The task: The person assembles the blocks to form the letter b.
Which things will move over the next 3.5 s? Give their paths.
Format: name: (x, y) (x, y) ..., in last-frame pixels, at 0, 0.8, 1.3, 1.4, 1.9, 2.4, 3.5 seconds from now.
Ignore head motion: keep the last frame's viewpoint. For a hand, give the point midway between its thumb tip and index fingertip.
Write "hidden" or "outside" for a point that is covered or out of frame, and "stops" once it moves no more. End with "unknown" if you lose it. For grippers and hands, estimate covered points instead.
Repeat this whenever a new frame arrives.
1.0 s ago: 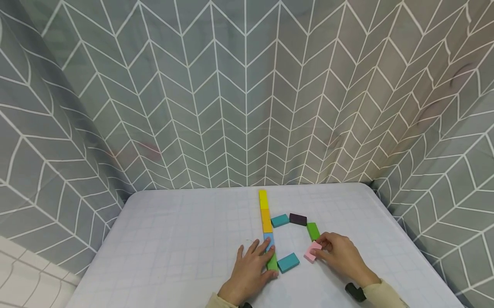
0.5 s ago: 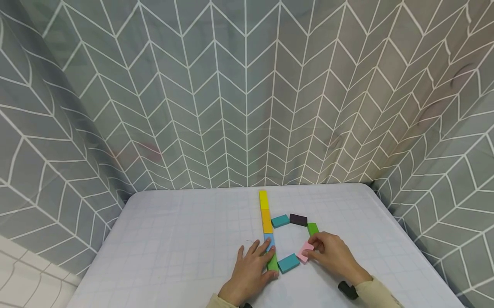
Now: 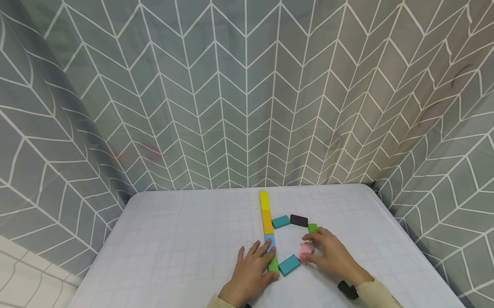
right hand: (302, 253) (293, 266) (305, 245) (312, 236) stops

